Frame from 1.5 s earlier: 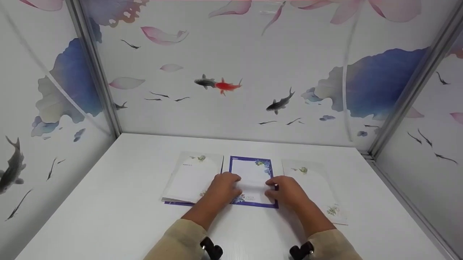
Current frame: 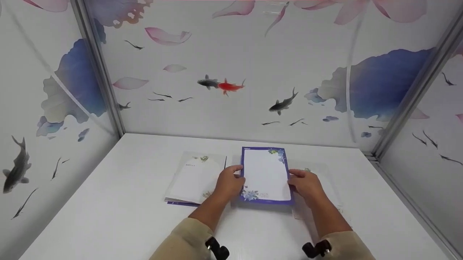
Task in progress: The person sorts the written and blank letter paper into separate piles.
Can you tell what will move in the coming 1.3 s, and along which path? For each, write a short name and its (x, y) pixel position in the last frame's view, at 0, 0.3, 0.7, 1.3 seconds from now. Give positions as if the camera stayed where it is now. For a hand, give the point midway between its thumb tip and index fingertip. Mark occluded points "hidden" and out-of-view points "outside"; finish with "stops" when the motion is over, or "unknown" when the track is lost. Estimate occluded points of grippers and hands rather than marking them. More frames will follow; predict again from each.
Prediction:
blue-bordered floral letter paper: (265, 175) (288, 177) (316, 192) (320, 193)
left hand: (247, 172) (267, 175) (292, 184) (297, 189)
right hand: (292, 175) (315, 177) (341, 186) (347, 191)

